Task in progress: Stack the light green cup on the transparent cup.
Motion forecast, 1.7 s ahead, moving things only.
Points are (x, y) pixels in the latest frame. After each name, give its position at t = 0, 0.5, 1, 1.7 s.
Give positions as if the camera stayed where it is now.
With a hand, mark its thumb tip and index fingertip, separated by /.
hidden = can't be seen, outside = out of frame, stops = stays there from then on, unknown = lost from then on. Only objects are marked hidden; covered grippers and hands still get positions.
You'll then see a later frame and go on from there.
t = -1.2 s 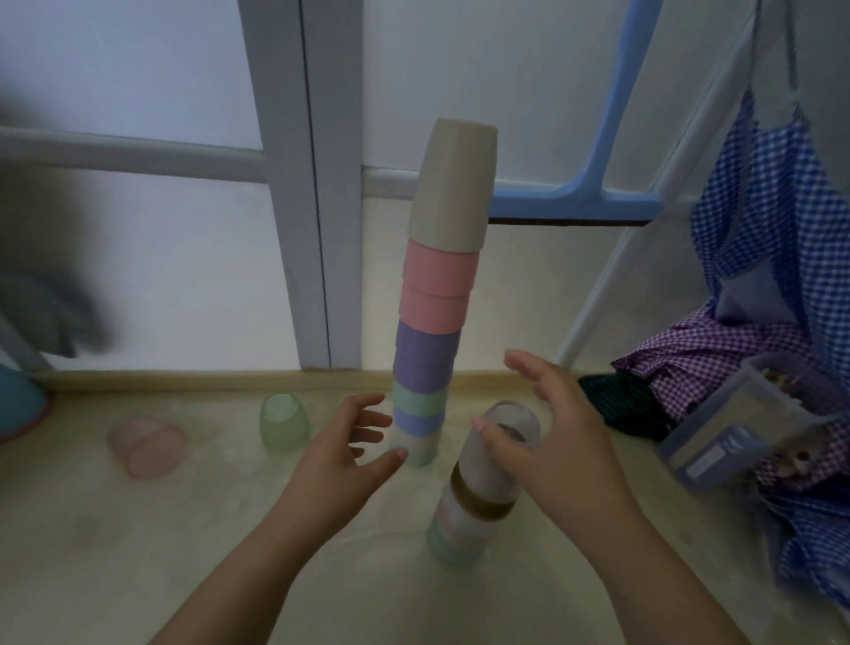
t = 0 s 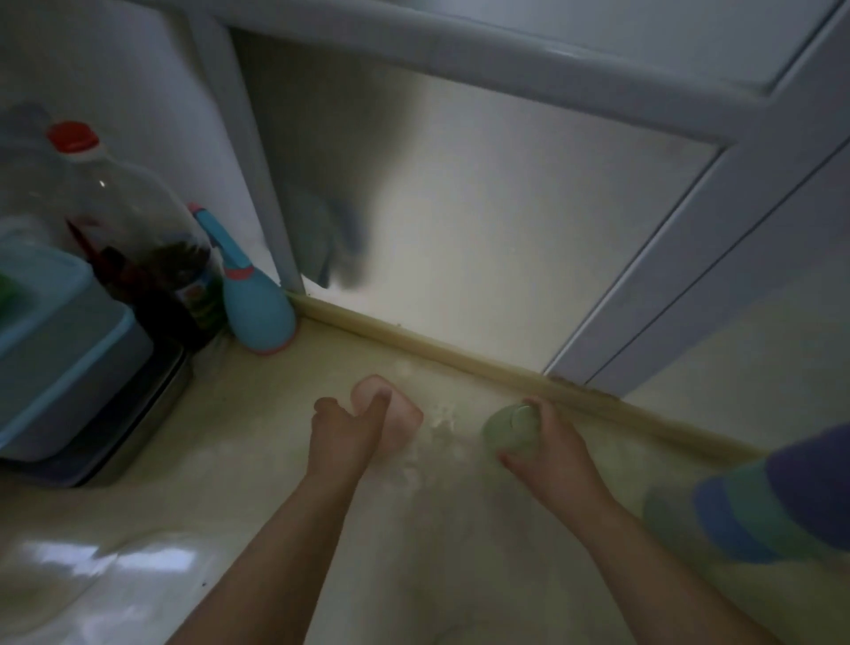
translucent pink cup: (390, 414) (409, 419) outside hidden
translucent light green cup: (511, 431) (525, 445) outside outside
left hand: (386, 391)/(332, 401) (433, 421)/(384, 398) outside/(611, 491) outside
right hand: (496, 457)/(519, 402) (499, 465)/(536, 399) outside outside

